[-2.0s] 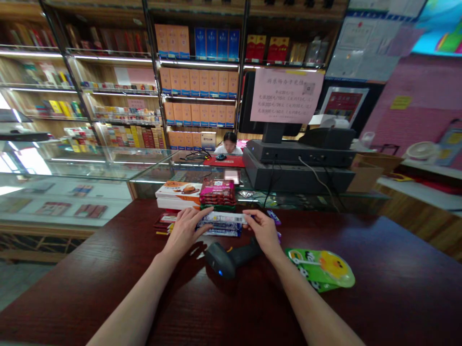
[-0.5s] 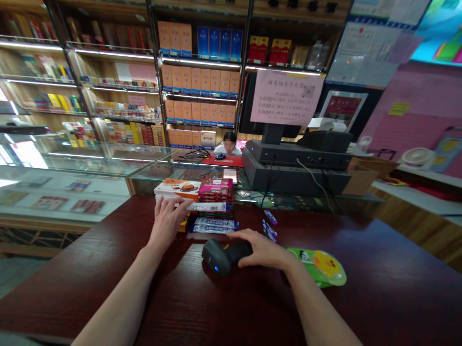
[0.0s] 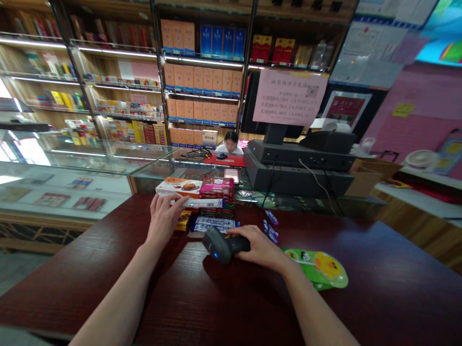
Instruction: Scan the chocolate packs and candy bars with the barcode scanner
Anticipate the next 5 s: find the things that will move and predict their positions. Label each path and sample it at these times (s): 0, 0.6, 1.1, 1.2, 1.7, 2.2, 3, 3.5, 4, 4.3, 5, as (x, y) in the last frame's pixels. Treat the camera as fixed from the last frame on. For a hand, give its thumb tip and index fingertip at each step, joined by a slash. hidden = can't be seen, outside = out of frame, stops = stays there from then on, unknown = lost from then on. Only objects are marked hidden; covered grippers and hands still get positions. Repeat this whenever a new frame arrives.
black barcode scanner: (224, 246) (231, 230) (230, 232) (228, 234) (220, 257) stops
blue and white chocolate pack: (203, 203) (201, 203) (201, 204) (201, 203) (207, 205) (221, 219) (222, 220) (221, 223) (220, 223) (220, 222) (230, 226)
left hand: (182, 207)/(188, 197) (180, 208)/(186, 197) (180, 207)/(186, 198) (181, 207)/(187, 197) (184, 209)/(191, 199) (199, 215)/(207, 207) (206, 225)/(210, 212) (202, 223)/(207, 217) (201, 227)/(205, 224) (200, 227)/(204, 223) (200, 223)/(206, 218)
right hand: (237, 255)/(226, 233) (240, 242)/(233, 215) (240, 244)/(232, 216) (238, 247)/(231, 218) (232, 271)/(218, 238) (246, 215)/(244, 214) (242, 219)/(240, 216) (236, 231)/(233, 225) stops

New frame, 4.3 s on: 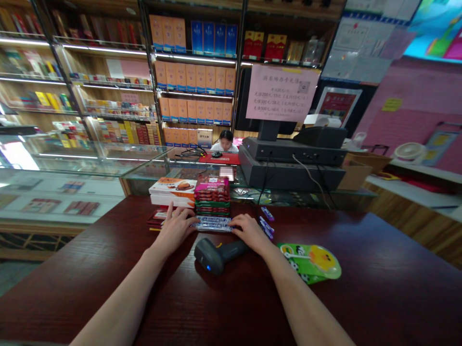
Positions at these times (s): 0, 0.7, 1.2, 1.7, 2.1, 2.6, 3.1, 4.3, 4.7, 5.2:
small purple candy bar: (266, 213) (266, 213) (266, 213) (266, 213) (266, 213) (266, 213) (271, 214) (261, 216) (245, 216) (230, 219)
left hand: (196, 227)/(200, 222) (195, 223)/(202, 217) (198, 219)/(208, 217) (212, 216)/(220, 216) (235, 216)/(243, 214) (256, 212)/(260, 214) (258, 220)/(263, 221) (243, 223)/(252, 205) (232, 222)/(239, 204) (220, 222)/(225, 209)
right hand: (233, 230)/(227, 226) (233, 228)/(228, 225) (245, 224)/(238, 221) (263, 220)/(254, 217) (276, 217)/(266, 214) (277, 218)/(267, 214) (279, 224)/(270, 220) (273, 222)/(266, 217) (256, 222)/(249, 216) (241, 223)/(234, 218)

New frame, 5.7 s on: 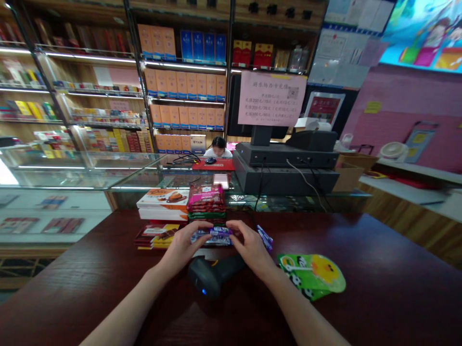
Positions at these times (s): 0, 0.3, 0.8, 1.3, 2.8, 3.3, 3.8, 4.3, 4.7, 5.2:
small purple candy bar: (220, 231) (218, 228) (201, 214) (195, 213) (196, 215) (199, 216) (211, 225) (212, 230) (208, 236) (197, 248)
left hand: (209, 235)/(211, 227) (206, 231)/(207, 224) (187, 218)/(188, 213) (183, 217)/(185, 212) (184, 218)/(185, 212) (187, 219)/(188, 213) (199, 225)/(200, 219) (203, 229)/(205, 224) (198, 234)/(198, 230) (185, 248)/(188, 245)
right hand: (231, 236)/(225, 225) (231, 239)/(225, 221) (233, 284)/(219, 248) (231, 271)/(216, 248) (228, 287)/(213, 266) (229, 294)/(213, 264) (230, 243)/(225, 228) (225, 241)/(221, 230) (221, 241)/(217, 236) (210, 250)/(206, 247)

